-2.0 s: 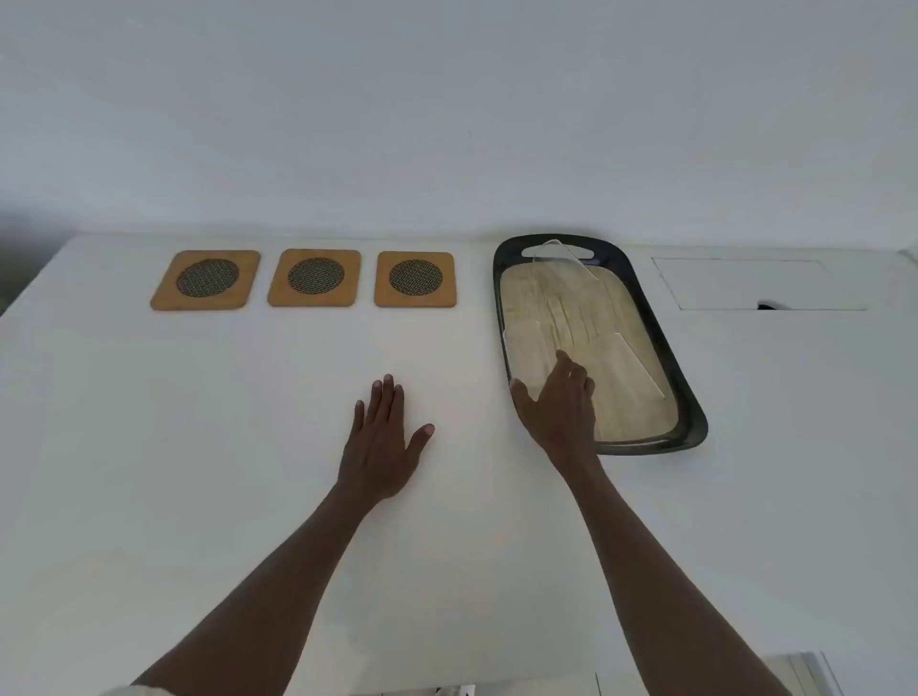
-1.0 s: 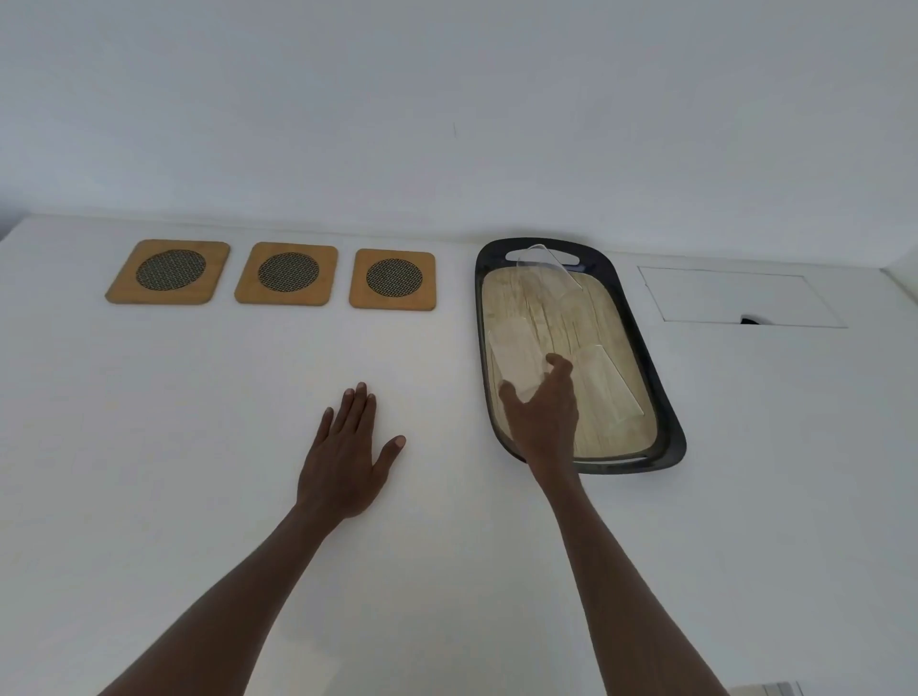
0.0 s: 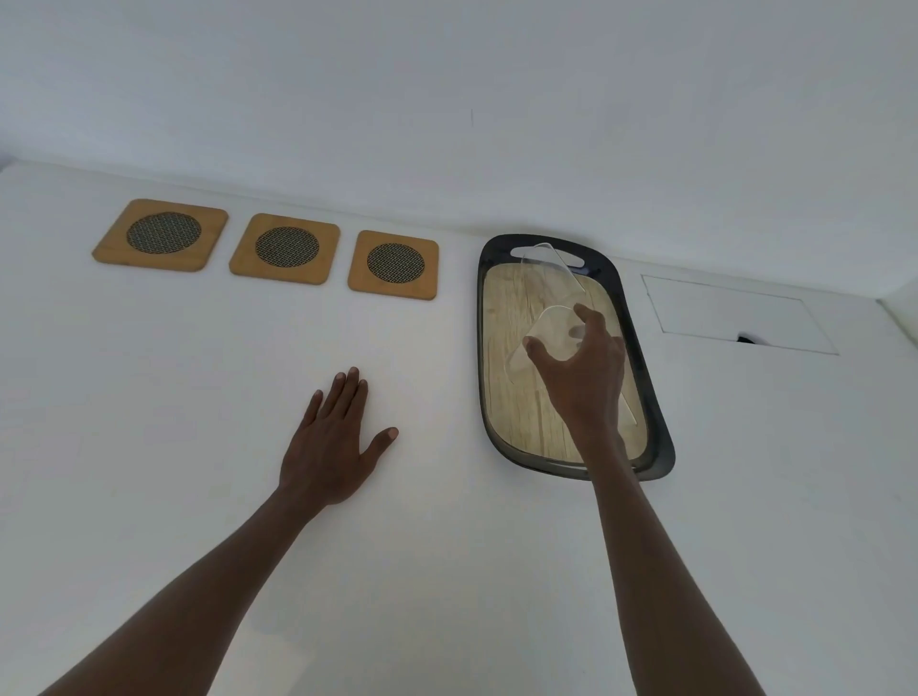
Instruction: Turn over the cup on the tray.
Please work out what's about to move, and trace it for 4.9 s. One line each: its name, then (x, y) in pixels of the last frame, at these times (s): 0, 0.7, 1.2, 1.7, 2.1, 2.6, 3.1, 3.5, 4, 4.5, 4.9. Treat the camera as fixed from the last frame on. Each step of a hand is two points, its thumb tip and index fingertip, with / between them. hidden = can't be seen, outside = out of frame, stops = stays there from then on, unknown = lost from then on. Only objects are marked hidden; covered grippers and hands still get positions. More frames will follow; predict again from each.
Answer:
clear drinking glass: (546, 342) (532, 355) stops
clear drinking glass: (624, 402) (624, 402) (624, 402) (624, 402) (624, 402) (619, 385) (699, 338) (694, 328) (655, 344) (630, 359) (625, 361)
left hand: (389, 427)/(357, 380) (389, 427)/(357, 379) (389, 427)/(356, 379) (391, 429)/(357, 379) (403, 421)/(366, 372) (420, 407)/(381, 356) stops
right hand: (528, 337)/(577, 308) (510, 355)/(555, 326) (509, 358)/(558, 329) (595, 357)/(623, 349) (581, 408)/(636, 390) (581, 417)/(628, 395) (657, 357)/(717, 337) (660, 324)/(724, 302) (615, 345)/(666, 321) (598, 359)/(643, 338) (594, 363)/(641, 340)

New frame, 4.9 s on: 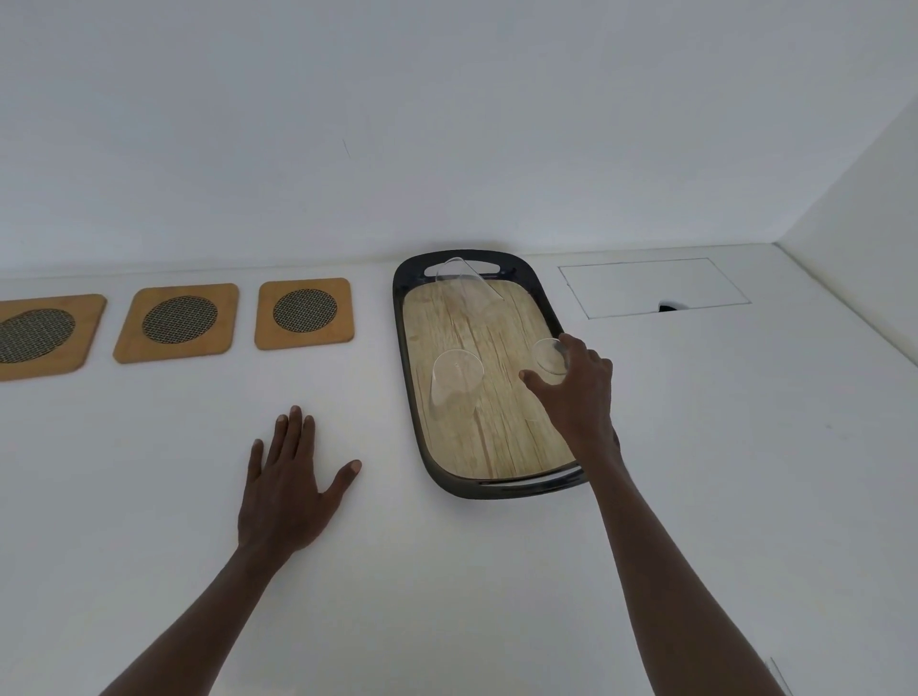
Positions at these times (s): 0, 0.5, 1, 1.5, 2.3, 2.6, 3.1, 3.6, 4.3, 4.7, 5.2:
clear drinking glass: (468, 287) (468, 287) (468, 287) (462, 283) (467, 263) (488, 234) (483, 259) (477, 290) stops
left hand: (351, 462)/(303, 418) (349, 453)/(304, 411) (352, 412)/(307, 374) (354, 413)/(309, 373) (356, 413)/(309, 372) (356, 412)/(309, 372) (356, 413)/(309, 373) (357, 413)/(310, 372) (356, 414)/(310, 373) (356, 414)/(310, 373) (349, 417)/(309, 377)
right hand: (520, 372)/(560, 339) (526, 338)/(577, 308) (490, 287)/(504, 283) (468, 305)/(490, 291) (466, 281)/(494, 270) (489, 238)/(523, 207) (470, 251)/(499, 221) (463, 299)/(487, 272) (458, 305)/(485, 275) (459, 279)/(494, 245) (457, 295)/(484, 264)

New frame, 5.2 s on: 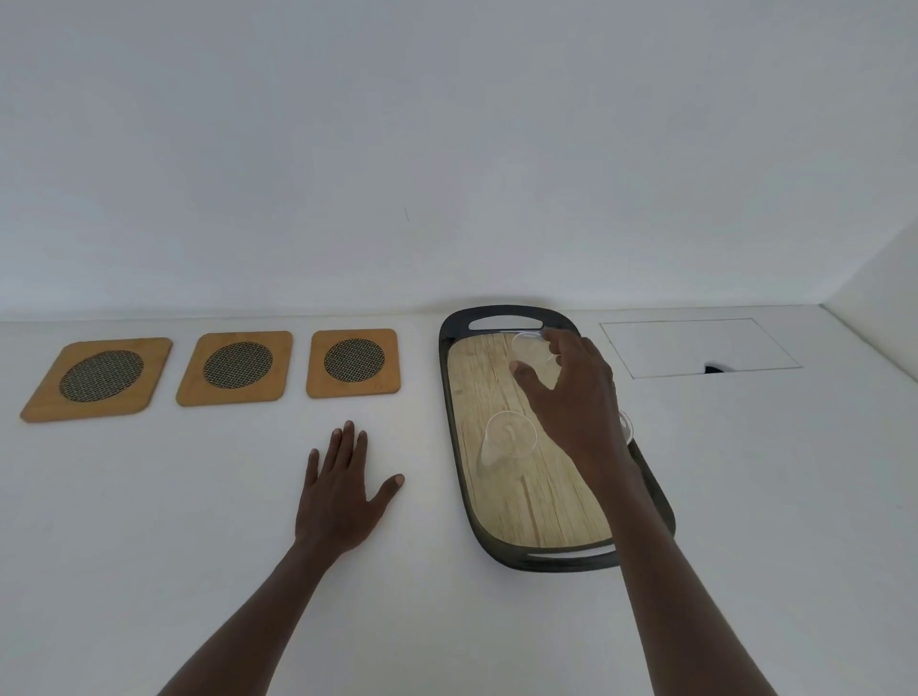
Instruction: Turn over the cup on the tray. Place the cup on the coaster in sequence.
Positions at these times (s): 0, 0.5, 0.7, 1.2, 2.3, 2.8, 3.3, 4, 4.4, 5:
clear drinking glass: (506, 441) (506, 441) (506, 441) (509, 435) (351, 319) (345, 327) stops
left hand: (397, 474)/(357, 429) (377, 491)/(337, 442) (366, 487)/(325, 438) (360, 485)/(322, 438) (321, 450)/(281, 410) (321, 448)/(281, 409) (324, 447)/(283, 410) (324, 448)/(283, 410) (324, 449)/(283, 409) (334, 465)/(293, 426)
right hand: (516, 361)/(542, 331) (485, 453)/(533, 402) (483, 453)/(531, 404) (484, 447)/(528, 406) (327, 309)/(363, 269) (322, 318)/(352, 301) (324, 323)/(355, 308) (321, 328)/(358, 294) (331, 288)/(383, 255) (406, 349)/(442, 323)

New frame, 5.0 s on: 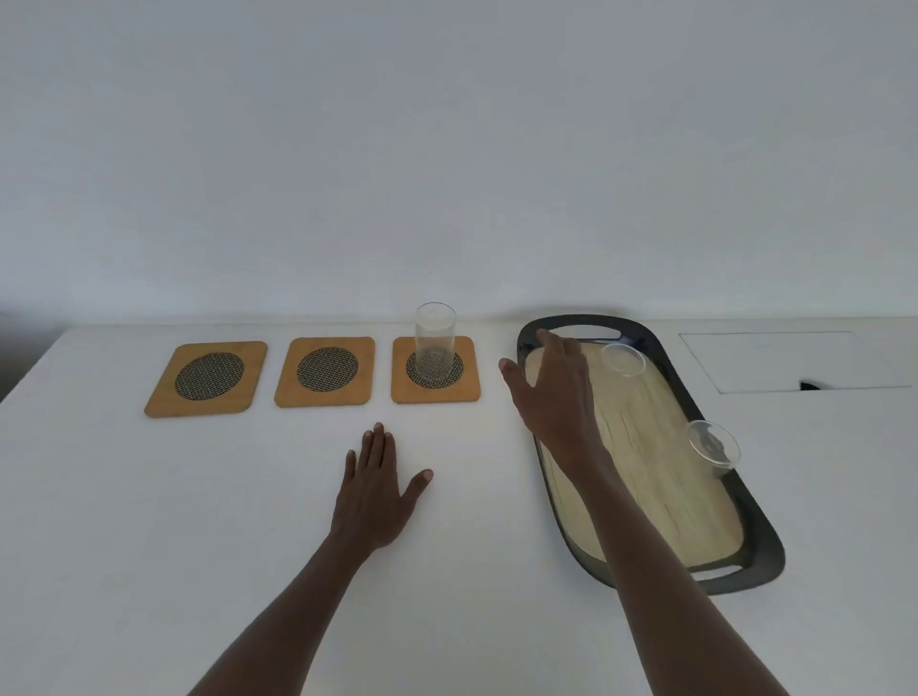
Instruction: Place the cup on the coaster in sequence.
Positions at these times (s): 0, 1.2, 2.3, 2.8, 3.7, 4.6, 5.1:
clear drinking glass: (706, 449) (699, 443) (568, 431) (397, 398) (315, 327) (316, 342) (320, 343)
left hand: (425, 471)/(383, 430) (508, 548)/(463, 491) (406, 528)/(364, 476) (293, 492)/(256, 451) (284, 473)/(248, 432) stops
right hand: (507, 361)/(540, 335) (673, 460)/(705, 420) (549, 428)/(592, 374) (373, 394)/(424, 344) (288, 321)/(328, 283) (287, 336)/(321, 305) (278, 310)/(330, 280)

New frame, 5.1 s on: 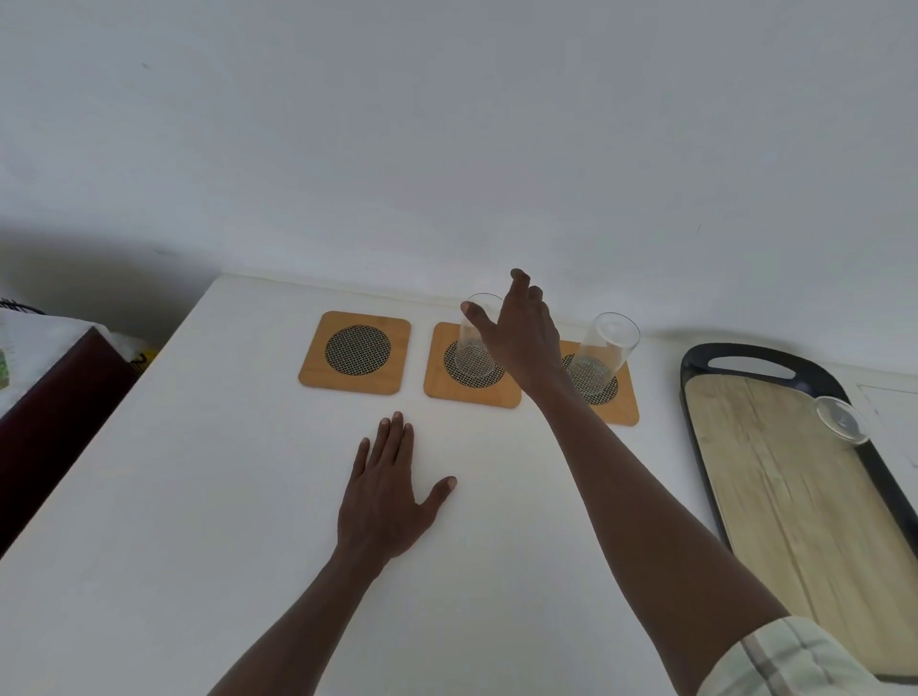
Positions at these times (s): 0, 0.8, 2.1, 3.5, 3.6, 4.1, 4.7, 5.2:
clear drinking glass: (831, 423) (831, 423) (828, 422) (839, 455) (816, 457) (658, 453) (479, 399) (377, 348)
left hand: (450, 475)/(404, 420) (458, 480)/(415, 435) (642, 537)/(577, 471) (631, 568)/(563, 485) (611, 572)/(545, 487) (474, 548)/(421, 470) (365, 491)/(322, 436) (345, 480)/(305, 426)
right hand: (467, 302)/(517, 274) (567, 412)/(587, 379) (803, 433)/(865, 398) (829, 453)/(889, 414) (803, 453)/(865, 413) (632, 443)/(704, 381) (448, 391)/(514, 330) (349, 350)/(404, 289)

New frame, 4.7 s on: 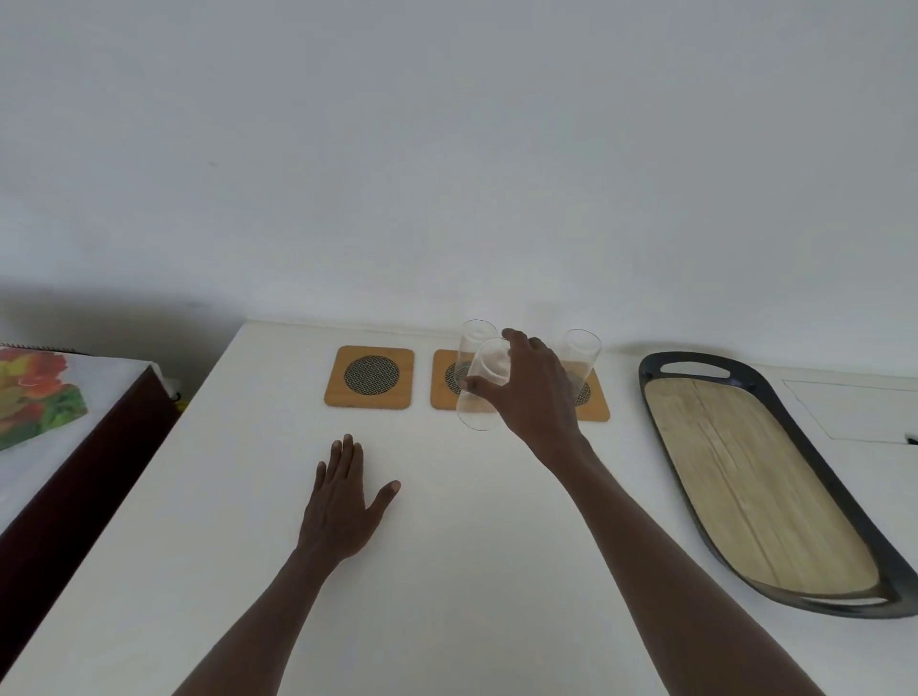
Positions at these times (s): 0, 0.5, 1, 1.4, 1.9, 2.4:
clear drinking glass: (485, 385) (400, 356) (367, 344) (360, 348) stops
left hand: (393, 482)/(351, 442) (376, 473)/(335, 436) stops
right hand: (463, 378)/(506, 333) (382, 360)/(419, 313) (348, 346)/(379, 307) (341, 349)/(370, 319) (338, 346)/(370, 318) (329, 343)/(376, 303)

